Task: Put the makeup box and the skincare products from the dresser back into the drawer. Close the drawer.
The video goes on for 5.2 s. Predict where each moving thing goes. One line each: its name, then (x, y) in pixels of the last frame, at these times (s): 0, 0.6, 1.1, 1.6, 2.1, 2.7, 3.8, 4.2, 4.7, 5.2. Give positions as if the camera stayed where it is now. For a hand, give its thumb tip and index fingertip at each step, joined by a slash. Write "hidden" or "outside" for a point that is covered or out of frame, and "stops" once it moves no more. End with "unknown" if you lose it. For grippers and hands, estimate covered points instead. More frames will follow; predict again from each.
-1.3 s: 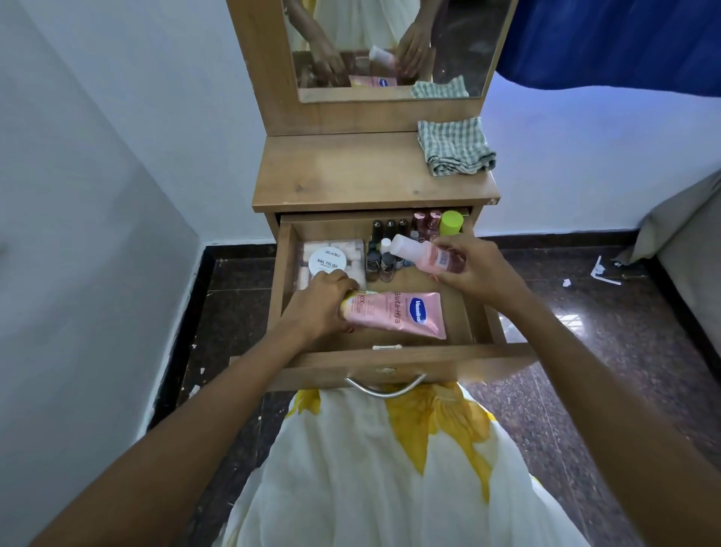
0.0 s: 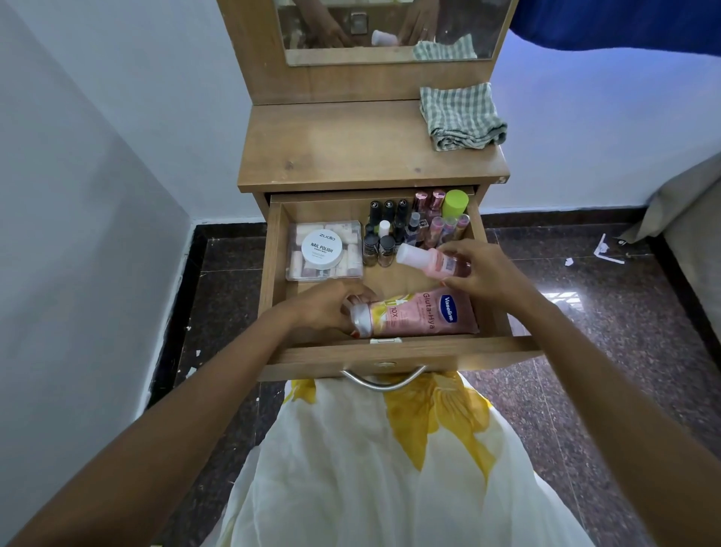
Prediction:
small pink bottle with white cap: (431, 262) (410, 281) (416, 284) (418, 283) (427, 286) (427, 286) (427, 286) (427, 286) hidden hidden
wooden drawer with metal handle: (383, 293) (383, 293) (383, 293) (383, 293) (383, 293) (379, 292) (377, 236) (375, 225) (374, 214) (374, 211)
left hand: (356, 328)/(377, 294) (387, 288)/(382, 275) (390, 284)/(388, 274) (389, 283)/(387, 275) (308, 279)/(314, 268) (290, 361)/(267, 329) (272, 258)/(250, 230) (267, 231)/(226, 212) (271, 206)/(260, 187) (267, 198)/(255, 181)
right hand: (442, 280)/(437, 246) (426, 288)/(414, 264) (433, 282)/(419, 267) (438, 280)/(424, 261) (499, 279)/(489, 270) (493, 361)/(503, 330) (476, 253)/(509, 222) (483, 218)/(510, 208) (480, 190)/(492, 180) (483, 188)/(483, 196)

